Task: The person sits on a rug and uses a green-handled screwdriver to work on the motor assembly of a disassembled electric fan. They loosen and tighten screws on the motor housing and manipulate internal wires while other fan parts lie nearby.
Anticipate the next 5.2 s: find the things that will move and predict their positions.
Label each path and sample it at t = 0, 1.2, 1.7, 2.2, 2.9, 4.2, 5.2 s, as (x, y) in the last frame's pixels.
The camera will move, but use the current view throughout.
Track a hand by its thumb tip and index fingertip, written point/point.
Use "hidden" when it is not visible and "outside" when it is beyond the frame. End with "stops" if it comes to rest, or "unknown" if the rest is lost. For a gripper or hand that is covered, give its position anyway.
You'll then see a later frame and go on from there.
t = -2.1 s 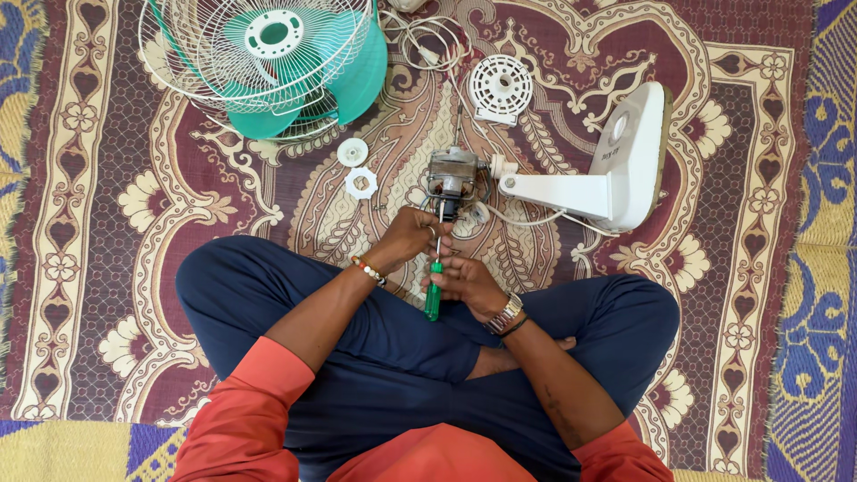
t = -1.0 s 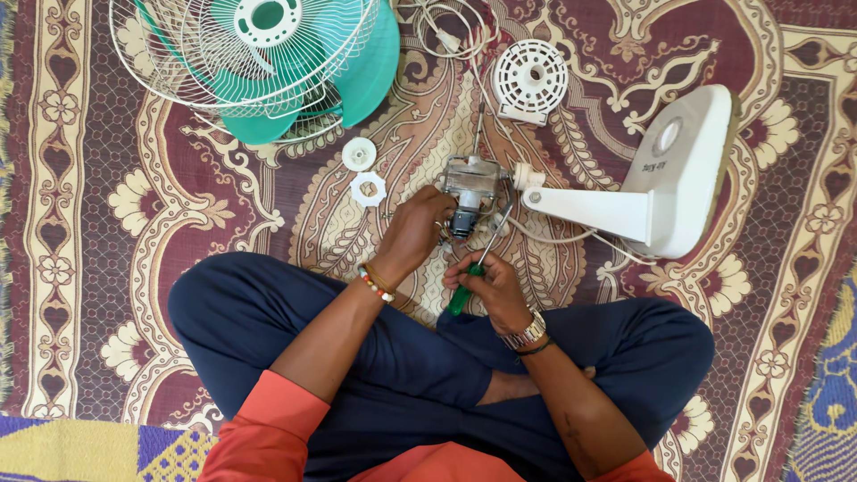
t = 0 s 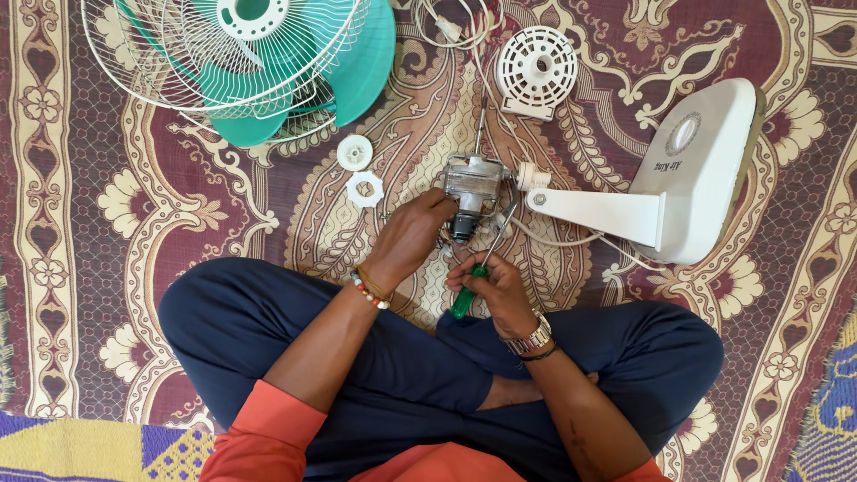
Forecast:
green-handled screwdriver: (478, 272) (478, 271) (482, 260) (495, 246) (474, 221) (501, 255) (499, 247)
left hand: (435, 222)/(452, 212) (434, 225)/(452, 207) (452, 224)/(448, 214) (439, 217)/(447, 211) (443, 213)/(448, 210) (436, 252)/(443, 250) (453, 240)/(456, 224)
right hand: (467, 278)/(463, 268) (466, 276)/(462, 266) (468, 267)/(464, 257) (471, 237)/(478, 239) (460, 218)/(471, 223) (481, 269)/(491, 262) (481, 258)/(491, 255)

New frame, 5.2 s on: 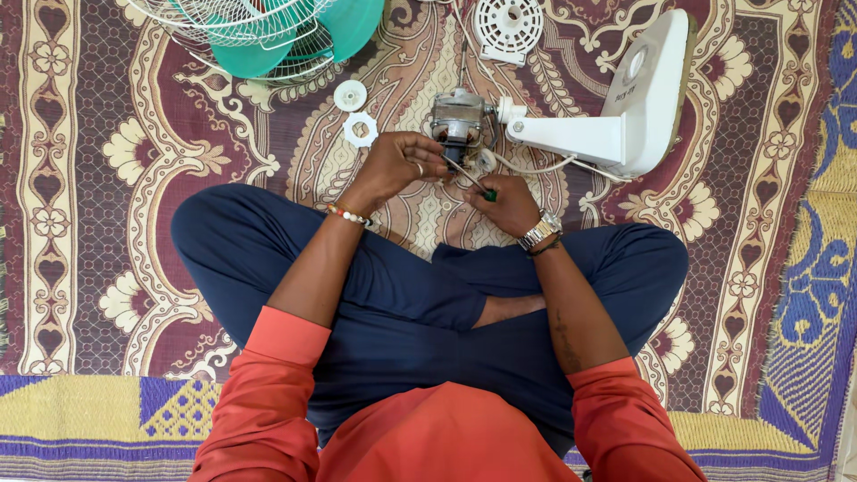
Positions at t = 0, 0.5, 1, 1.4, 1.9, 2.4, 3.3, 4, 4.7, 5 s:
green-handled screwdriver: (481, 187) (476, 172) (534, 148) (563, 149) (542, 159) (529, 159) (534, 192) (530, 182) (545, 183) (546, 180)
metal fan motor with black gearbox: (457, 122) (457, 122) (457, 122) (457, 122) (455, 131) (455, 134) (454, 129) (449, 138) (448, 154) (446, 151)
left hand: (441, 169)/(442, 157) (416, 134)/(421, 133) (453, 176)/(455, 177) (418, 156)/(424, 149) (428, 163)/(439, 100) (427, 162)/(440, 98) (427, 158)/(444, 91) (427, 160)/(439, 102) (432, 186)/(427, 133) (431, 174)/(426, 131)
right hand: (465, 198)/(474, 197) (474, 188)/(481, 167) (559, 142)/(560, 128) (578, 134)/(575, 121) (521, 150)/(537, 169) (509, 147)/(546, 116) (531, 159)/(527, 168) (538, 149)/(526, 154) (542, 148)/(533, 156) (543, 144)/(535, 151)

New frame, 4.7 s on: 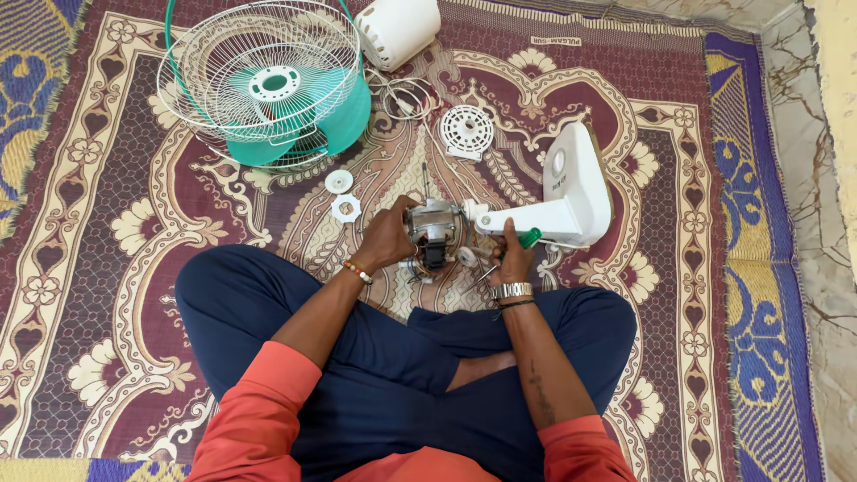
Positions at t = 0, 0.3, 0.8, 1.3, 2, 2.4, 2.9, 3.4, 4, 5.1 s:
green-handled screwdriver: (516, 250) (516, 247) (515, 241) (523, 239) (511, 232) (506, 223) (495, 172) (477, 173) (467, 145) (478, 145)
metal fan motor with black gearbox: (433, 226) (430, 224) (428, 215) (436, 210) (437, 181) (436, 178) (440, 191) (437, 183) (439, 182) (445, 183)
white fan base with stand arm: (570, 193) (570, 185) (574, 181) (576, 176) (569, 170) stops
left hand: (420, 253)/(414, 209) (418, 243)/(413, 208) (417, 234)/(411, 196) (427, 219)/(422, 195) (426, 173)/(420, 190) (424, 168)/(421, 186) (419, 171)/(430, 181) (418, 204)/(421, 153) (441, 218)/(432, 158) (438, 201)/(430, 165)
right hand: (509, 221)/(503, 229) (510, 217)/(504, 225) (508, 214)/(502, 220) (518, 211)/(510, 217) (489, 215)/(485, 225) (483, 209)/(488, 202) (465, 158)/(480, 162) (455, 186)/(460, 166) (441, 149)/(461, 155) (452, 153)/(466, 161)

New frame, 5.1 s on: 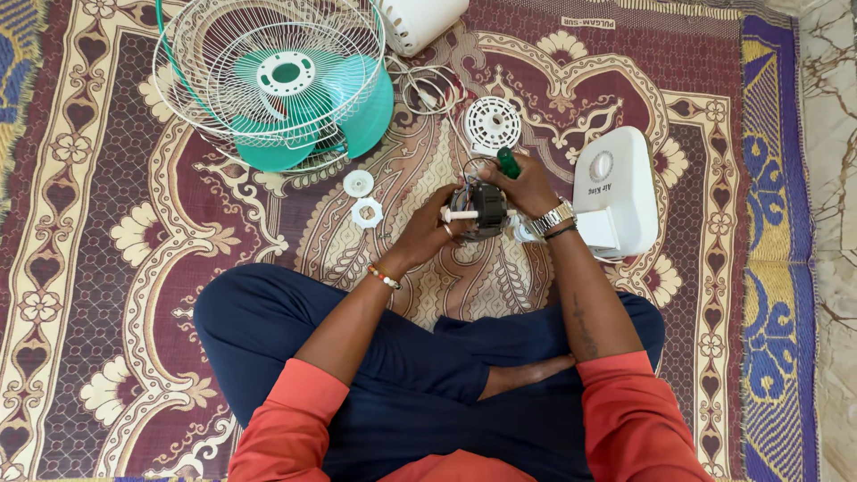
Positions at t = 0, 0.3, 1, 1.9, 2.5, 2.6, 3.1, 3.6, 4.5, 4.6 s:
green-handled screwdriver: (509, 165) (529, 176) (591, 199) (563, 208) (563, 217) (564, 217) (560, 217) (562, 218) (545, 207) (554, 204)
metal fan motor with black gearbox: (478, 209) (476, 206) (467, 225) (475, 227) (474, 234) (473, 234) (473, 233) (473, 234) (479, 218) (481, 216)
left hand: (470, 229)/(460, 186) (460, 214)/(454, 185) (445, 217)/(449, 206) (452, 212)/(458, 214) (449, 220)/(449, 222) (448, 221)/(449, 223) (449, 219)/(447, 226) (449, 221)/(446, 228) (454, 204)/(446, 177) (455, 207)/(443, 168)
right hand: (482, 173)/(495, 179) (510, 173)/(511, 164) (580, 190)/(582, 177) (549, 212)/(592, 177) (562, 229)/(613, 197) (563, 231)/(616, 199) (562, 231)/(610, 199) (562, 229)/(612, 200) (528, 220)/(575, 183) (532, 212)/(578, 177)

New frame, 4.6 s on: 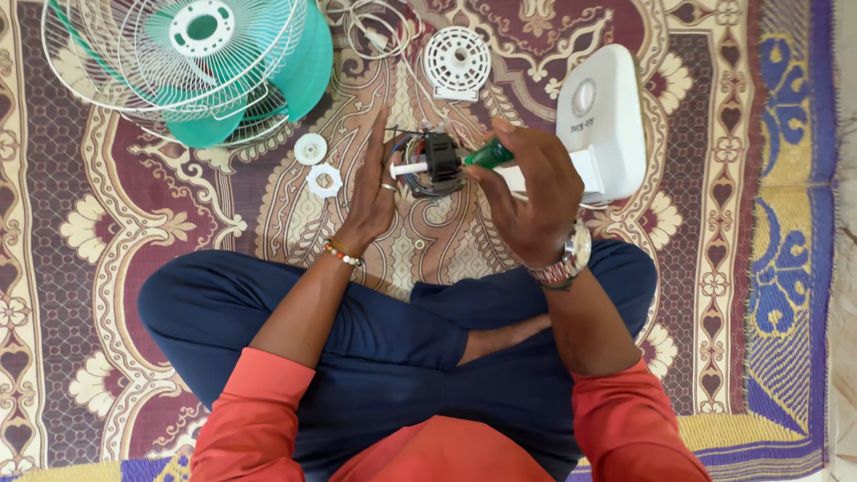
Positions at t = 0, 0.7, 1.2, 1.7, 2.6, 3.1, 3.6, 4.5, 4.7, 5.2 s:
green-handled screwdriver: (485, 157) (469, 191) (481, 200) (491, 180) (491, 179) (490, 178) (488, 174) (491, 167) (502, 168) (509, 180)
left hand: (399, 157)/(383, 111) (441, 205)/(409, 125) (444, 204)/(420, 137) (444, 199)/(420, 130) stops
right hand: (465, 167)/(505, 123) (455, 204)/(482, 175) (455, 206)/(493, 182) (478, 170)/(502, 148) (480, 184)/(507, 157) (481, 186)/(502, 159) (514, 163)/(494, 139) (520, 117)/(496, 140) (520, 158)/(502, 134) (517, 163)/(534, 124)

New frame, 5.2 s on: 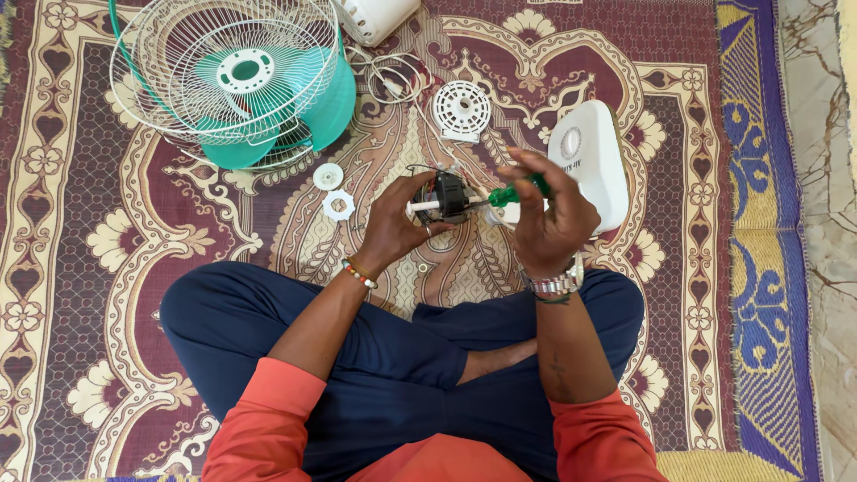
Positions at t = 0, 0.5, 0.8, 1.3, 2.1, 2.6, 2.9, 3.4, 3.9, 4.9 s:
green-handled screwdriver: (510, 194) (502, 192) (494, 197) (495, 193) (499, 204) (496, 198) (497, 210) (499, 225) (503, 206) (503, 199)
metal fan motor with black gearbox: (443, 198) (442, 197) (442, 199) (438, 196) (440, 208) (440, 207) (437, 219) (438, 226) (441, 220) (437, 232)
left hand: (450, 232)/(435, 172) (450, 231)/(434, 171) (448, 232)/(434, 170) (447, 233)/(427, 171) (445, 242)/(430, 177) (446, 246)/(429, 183) (445, 252)/(427, 187) (446, 258)/(428, 194) (445, 254)/(429, 192) (438, 263)/(427, 199)
right hand: (516, 178)/(528, 154) (536, 182)/(536, 165) (500, 189)/(520, 169) (504, 186)/(517, 161) (503, 190)/(522, 166) (499, 198)/(514, 170) (506, 199)/(513, 179) (495, 218)/(514, 202) (503, 214)/(519, 192) (511, 206)/(530, 195)

